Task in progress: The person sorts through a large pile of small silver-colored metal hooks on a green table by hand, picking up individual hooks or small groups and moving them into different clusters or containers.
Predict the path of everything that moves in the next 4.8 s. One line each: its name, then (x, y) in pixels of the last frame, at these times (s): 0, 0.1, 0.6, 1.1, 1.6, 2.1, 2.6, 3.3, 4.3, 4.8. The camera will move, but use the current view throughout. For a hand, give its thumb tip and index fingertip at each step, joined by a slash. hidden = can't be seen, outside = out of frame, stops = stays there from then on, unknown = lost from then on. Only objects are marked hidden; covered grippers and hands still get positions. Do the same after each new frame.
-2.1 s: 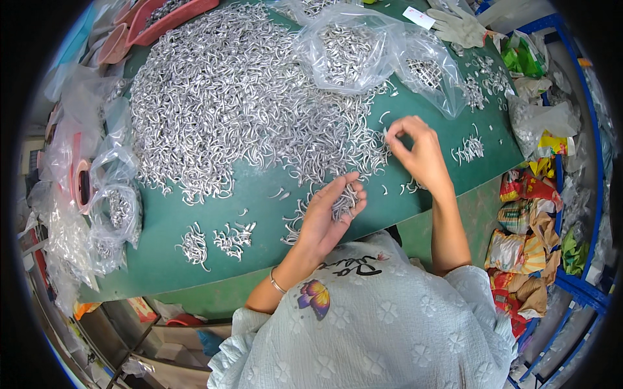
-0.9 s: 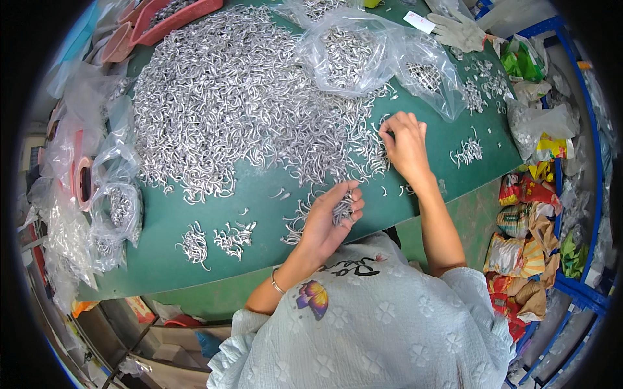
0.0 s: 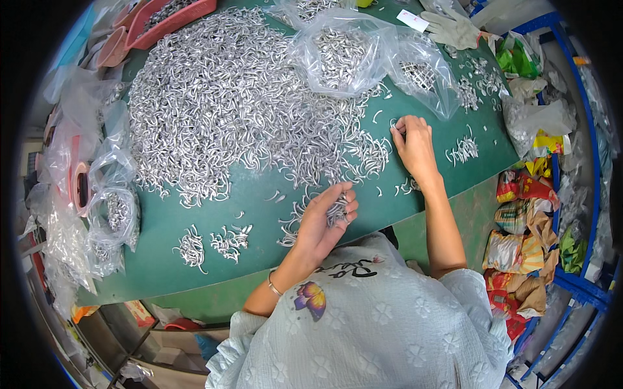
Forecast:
handful of silver hooks: (337, 210) (337, 210) (336, 206) (339, 206) (342, 199) (342, 199) (341, 197) (339, 198) (336, 203) (336, 219)
small curved silver hook: (393, 123) (394, 123) (390, 132) (394, 139) (359, 182) hidden hidden hidden hidden hidden
left hand: (337, 186)/(349, 186) (335, 185)/(350, 185) (324, 184)/(348, 178) (322, 181)/(354, 172) (323, 178)/(349, 168) (324, 179)/(350, 165) (322, 179)/(347, 164) (320, 177)/(349, 161) (319, 181)/(336, 180) (333, 194)/(343, 202)
right hand: (395, 131)/(400, 127) (397, 131)/(401, 125) (392, 140)/(394, 130) (396, 147)/(398, 137) (371, 184)/(369, 175) (364, 203)/(362, 191) (368, 200)/(370, 192) (358, 203)/(356, 191) (425, 167)/(425, 167) (422, 180)/(426, 171)

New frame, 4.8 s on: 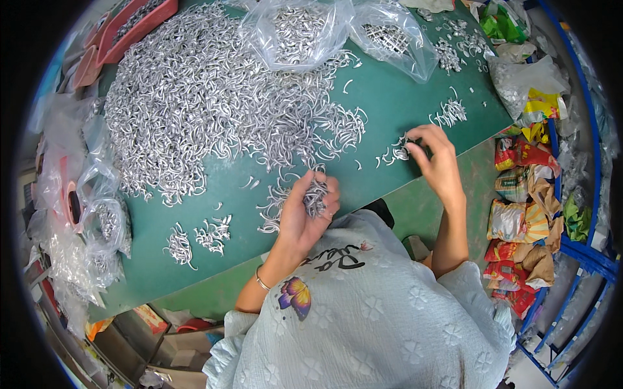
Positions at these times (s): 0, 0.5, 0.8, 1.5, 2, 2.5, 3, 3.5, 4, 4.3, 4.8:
handful of silver hooks: (314, 198) (323, 209) (323, 210) (335, 209) (332, 214) (323, 211) (330, 193) (332, 198) (329, 201) stops
long curved silver hook: (346, 86) (346, 86) (346, 86) (346, 86) (346, 86) (346, 86) (346, 86) (346, 86) (346, 86) (346, 86) (353, 97)
left hand: (308, 172)/(319, 180) (320, 184)/(332, 192) (321, 184)/(334, 191) (332, 186)/(347, 183) (330, 186)/(342, 200) (321, 185)/(334, 197) (320, 167)/(342, 161) (328, 171)/(341, 178) unknown
right hand: (405, 149)/(409, 138) (388, 161)/(392, 153) (352, 148)/(358, 138) (365, 149)/(369, 141) (347, 150)/(351, 120) (334, 120)/(330, 112) (348, 157)/(352, 151) (360, 132)/(366, 129) (388, 130)/(391, 124) (378, 120)/(379, 118) (360, 97)/(365, 87)

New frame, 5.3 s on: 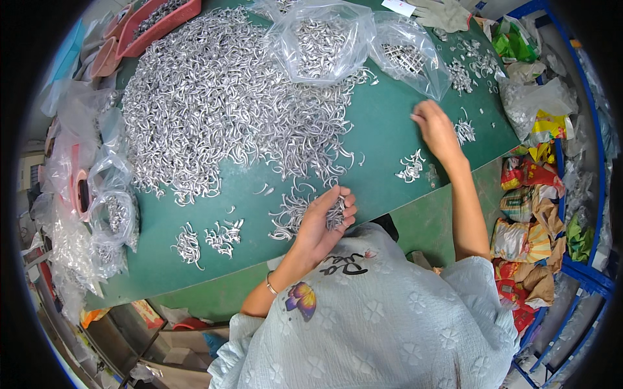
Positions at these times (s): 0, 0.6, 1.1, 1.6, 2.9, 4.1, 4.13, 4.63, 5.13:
handful of silver hooks: (335, 213) (338, 208) (338, 204) (342, 212) (331, 218) (347, 233) (347, 232) (342, 232) (344, 237)
long curved silver hook: (413, 117) (433, 123) stops
short silver hook: (261, 190) (261, 190) (261, 190) (261, 190) (261, 190) (272, 187) (272, 186) (250, 195) (408, 157)
left hand: (335, 187)/(345, 192) (334, 185)/(348, 186) (330, 182)/(349, 180) (331, 186)/(347, 183) (319, 196)/(334, 189) (347, 211)/(365, 219) (347, 211)/(365, 219) (342, 212)/(359, 218) (349, 216)/(365, 224)
right hand: (416, 117)/(419, 114) (373, 111)/(375, 109) (359, 188)/(356, 176) (345, 208)/(343, 199) (337, 208)/(332, 204) (281, 187)/(279, 180) (282, 187)/(280, 180) (256, 195)/(252, 191) (411, 158)/(411, 153)

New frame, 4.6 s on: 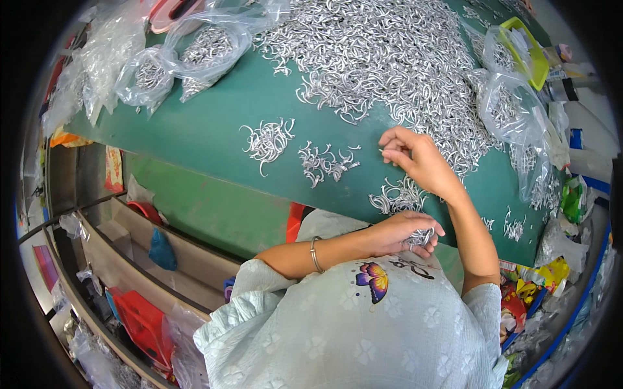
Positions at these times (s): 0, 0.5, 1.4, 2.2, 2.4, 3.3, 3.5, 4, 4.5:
handful of silver hooks: (421, 236) (422, 242) (425, 238) (422, 244) (420, 246) (422, 238) (422, 235) (429, 220) (441, 209)
short silver hook: (382, 150) (485, 218) hidden hidden hidden hidden hidden hidden hidden
left hand: (435, 222)/(441, 235) (438, 229)/(442, 243) (442, 223)/(438, 240) (442, 229)/(436, 248) (441, 232)/(435, 250) (437, 219)/(443, 235) (436, 218)/(441, 234) (438, 200)/(447, 210) (444, 184)/(454, 195)
right hand: (388, 154)/(385, 148) (485, 220)/(488, 217) (428, 174)/(440, 143) (421, 169)/(414, 150) (444, 157)/(437, 145) (477, 191)/(480, 191) (474, 194)/(480, 192) (471, 197)/(475, 196) (471, 193)/(475, 192)

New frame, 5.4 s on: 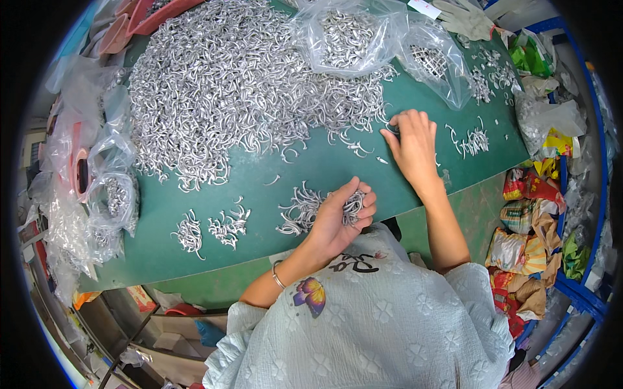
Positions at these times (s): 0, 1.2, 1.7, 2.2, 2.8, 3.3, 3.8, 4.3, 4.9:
left hand: (354, 179)/(364, 190) (352, 182)/(359, 190) (350, 182)/(357, 191) (350, 182)/(361, 190) (358, 188)/(370, 195) (353, 185)/(368, 189) (354, 183)/(368, 189) (356, 186)/(368, 194) (350, 174)/(366, 175)
right hand: (390, 130)/(397, 124) (394, 139)/(401, 133) (445, 144)/(451, 141) (401, 149)/(405, 147) (371, 148)/(373, 138) (390, 133)/(384, 138) (354, 149)/(357, 137) (381, 136)/(387, 120) (372, 179)/(374, 161)

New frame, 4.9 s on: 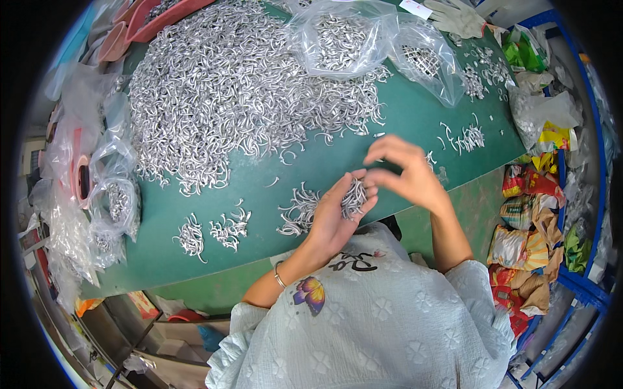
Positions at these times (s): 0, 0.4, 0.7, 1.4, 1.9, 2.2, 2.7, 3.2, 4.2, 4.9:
handful of silver hooks: (353, 198) (353, 201) (351, 195) (328, 190) (347, 196) (355, 193) (359, 192) (361, 199) (351, 185) (352, 184)
left hand: (348, 174)/(364, 175) (350, 179)/(365, 179) (345, 172)/(359, 171) (322, 160)/(336, 162) (343, 170)/(353, 174) (347, 172)/(359, 173) (352, 166)/(366, 175) (362, 176)/(377, 175) (340, 160)/(360, 159) (339, 160)/(362, 158)
right hand: (370, 178)/(371, 160) (383, 137)/(388, 137) (376, 168)/(379, 165) (367, 130)/(369, 131) (381, 134)/(376, 126) (393, 146)/(383, 141) (378, 129)/(383, 111) (388, 124)/(387, 120) (382, 125)/(388, 118) (389, 127)/(391, 124)

